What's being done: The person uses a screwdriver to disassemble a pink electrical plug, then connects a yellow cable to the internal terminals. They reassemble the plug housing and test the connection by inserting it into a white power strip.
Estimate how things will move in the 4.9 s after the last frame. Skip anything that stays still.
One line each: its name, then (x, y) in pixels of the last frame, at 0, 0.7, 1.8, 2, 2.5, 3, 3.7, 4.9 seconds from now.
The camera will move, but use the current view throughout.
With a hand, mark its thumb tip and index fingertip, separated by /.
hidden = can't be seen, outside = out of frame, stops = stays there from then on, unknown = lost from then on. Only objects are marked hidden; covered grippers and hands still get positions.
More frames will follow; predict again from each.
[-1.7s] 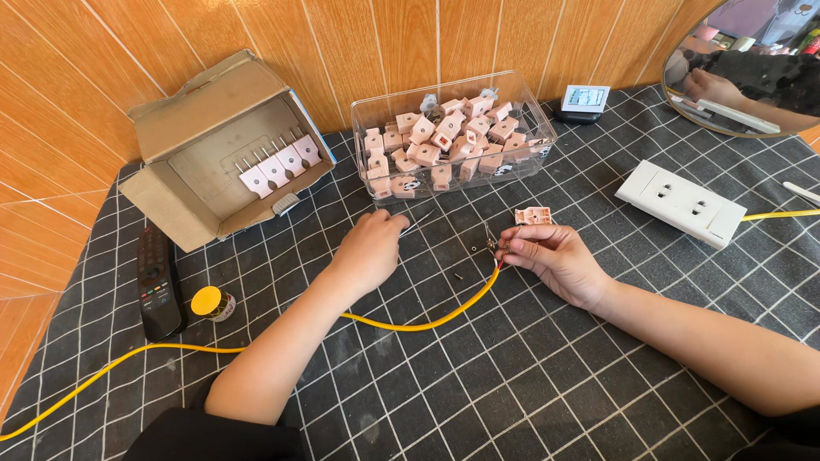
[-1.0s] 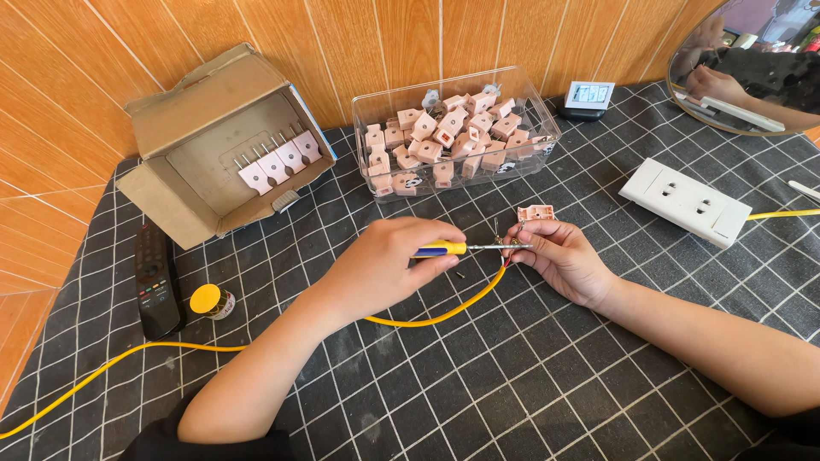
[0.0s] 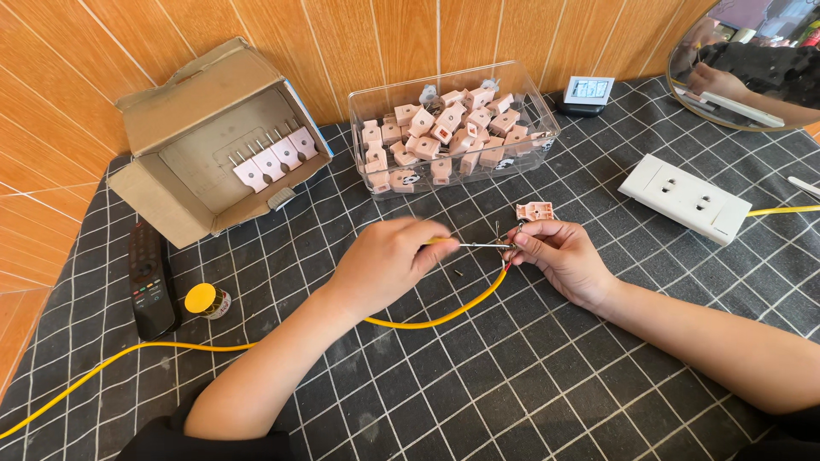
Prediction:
yellow-handled screwdriver: (456, 243) (448, 243) (485, 318) (485, 316) (487, 294) (458, 243) (455, 241) (451, 243)
left hand: (450, 243)/(452, 239) (440, 243)/(440, 238) (481, 316)/(482, 301) (481, 316)/(482, 300) (490, 300)/(496, 276) (440, 248)/(457, 241) (430, 242)/(448, 239) (442, 252)/(455, 238)

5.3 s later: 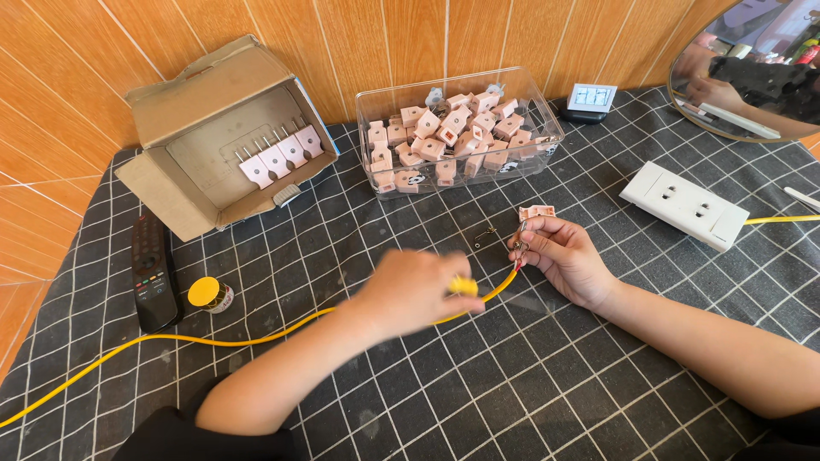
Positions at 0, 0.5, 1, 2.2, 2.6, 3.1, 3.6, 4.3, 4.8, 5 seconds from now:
yellow-handled screwdriver: (470, 288) (482, 300) (446, 251) (478, 302) (468, 299) (455, 290) (463, 289) (478, 251) (477, 256) (472, 251)
pink plug housing half: hidden hidden hidden (561, 237) (535, 254) (506, 256) (505, 277) (540, 233) (541, 227) (539, 227)
metal plug pin: (519, 239) (536, 234) hidden (517, 302) (511, 288) (494, 267) (496, 272) (530, 224) stops
left hand: (486, 307)/(463, 286) (465, 305)/(470, 287) (455, 245)/(440, 248) (493, 302)/(500, 301) (492, 285)/(495, 288) (478, 265)/(481, 263) (481, 271)/(485, 265) (477, 259)/(470, 246) (473, 260)/(475, 249) (470, 255)/(475, 246)
right hand: (523, 234)/(519, 232) (538, 222)/(530, 233) (529, 224)/(520, 227) (568, 251)/(562, 227) (521, 266)/(518, 254) (498, 270)/(485, 267) (498, 293)/(487, 287) (524, 234)/(520, 252) (526, 227)/(516, 238) (529, 231)/(520, 244)

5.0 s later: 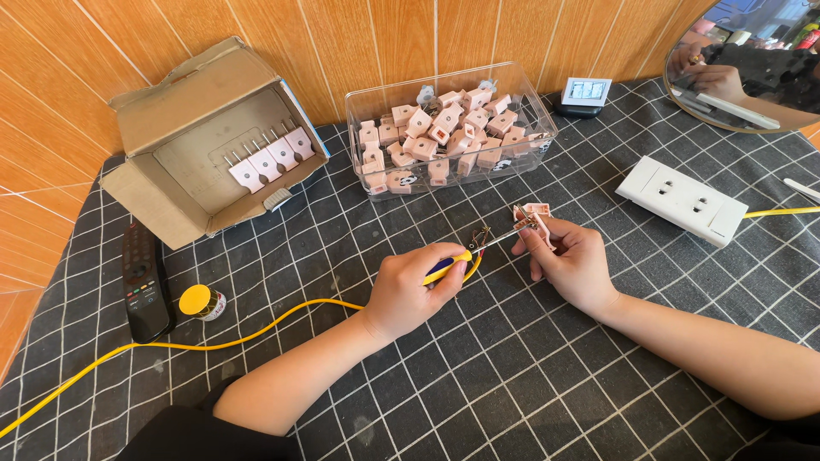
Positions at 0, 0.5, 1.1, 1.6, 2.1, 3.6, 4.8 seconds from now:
yellow-handled screwdriver: (464, 256) (466, 251) (464, 255) (464, 255) (454, 277) (425, 239) (435, 249)
yellow cable: (246, 338) (246, 338) (246, 338) (246, 338) (236, 343) (229, 326) (230, 330)
pink plug housing half: (534, 228) (529, 240) (524, 246) (522, 247) (524, 231) (506, 202) (509, 219)
metal plug pin: (487, 229) (487, 229) (487, 229) (487, 229) (487, 229) (454, 203) (469, 228)
metal plug pin: (524, 220) (517, 231) (511, 237) (510, 239) (521, 217) hidden hidden
left hand: (462, 261)/(467, 251) (466, 267)/(477, 253) (463, 267)/(461, 242) (464, 261)/(475, 260) (446, 287)/(443, 276) (433, 235)/(418, 241) (453, 249)/(454, 255)
right hand: (523, 232)/(515, 246) (518, 243)/(514, 256) (517, 250)/(509, 258) (513, 252)/(507, 253) (522, 220)/(506, 242) (513, 189)/(493, 210) (515, 204)/(491, 214)

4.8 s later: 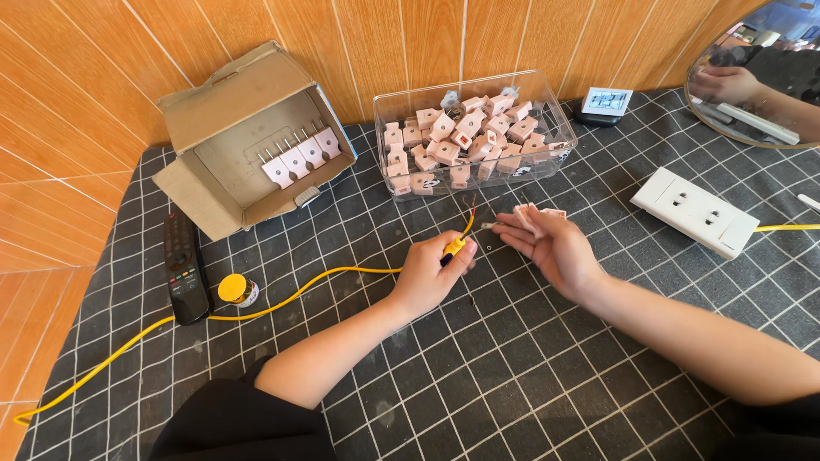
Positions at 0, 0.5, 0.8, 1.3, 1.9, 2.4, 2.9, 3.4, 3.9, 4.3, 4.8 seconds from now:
yellow-handled screwdriver: (456, 246) (467, 256) (485, 300) (489, 288) (443, 240) (443, 260) (449, 262) (454, 263) (459, 265) (458, 234) (470, 244)
pink plug housing half: (527, 220) (536, 232) (540, 232) (531, 235) (515, 246) (504, 263) (503, 275) (504, 268) (536, 225) (531, 228) (527, 233)
metal plug pin: (487, 227) (495, 275) (505, 276) hidden hidden (490, 249) (489, 268) (491, 258) (529, 210) (526, 212) (521, 218)
metal plug pin: hidden (535, 215) (541, 214) (535, 217) (517, 233) (497, 248) (498, 251) (500, 254) (541, 209) (539, 213) (533, 217)
left hand: (473, 246)/(473, 252) (462, 257)/(478, 242) (487, 281)/(495, 276) (472, 279)/(495, 265) (463, 244)/(467, 238) (473, 250)/(480, 243) (479, 265)/(486, 268) (477, 256)/(481, 252) (483, 259)/(487, 255) (448, 250)/(471, 207) (461, 255)/(470, 238)
right hand: (533, 206)/(510, 214) (543, 228)/(517, 234) (546, 221)/(527, 237) (533, 224)/(516, 238) (513, 237)/(498, 251) (500, 250)/(492, 273) (495, 267)/(494, 287) (496, 269)/(493, 279) (531, 216)/(519, 225) (528, 220)/(517, 225) (523, 228)/(512, 231)

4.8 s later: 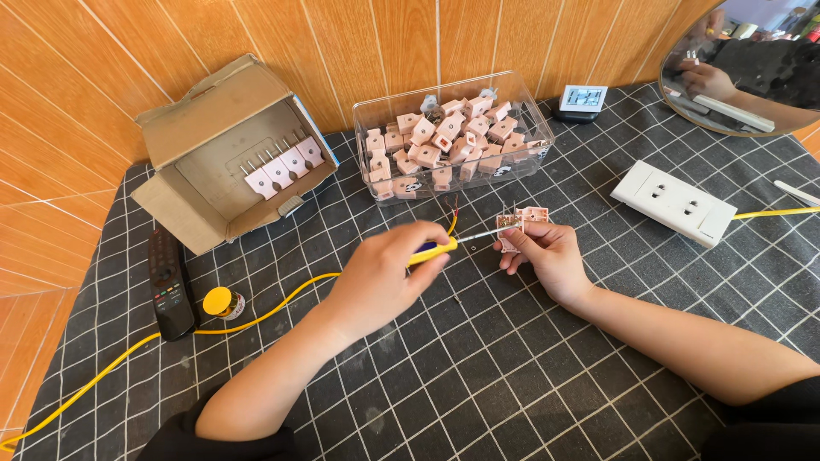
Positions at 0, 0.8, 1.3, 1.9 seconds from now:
left hand: (441, 257)/(448, 240) (447, 243)/(443, 247) (452, 265)/(456, 256) (457, 265)/(467, 254)

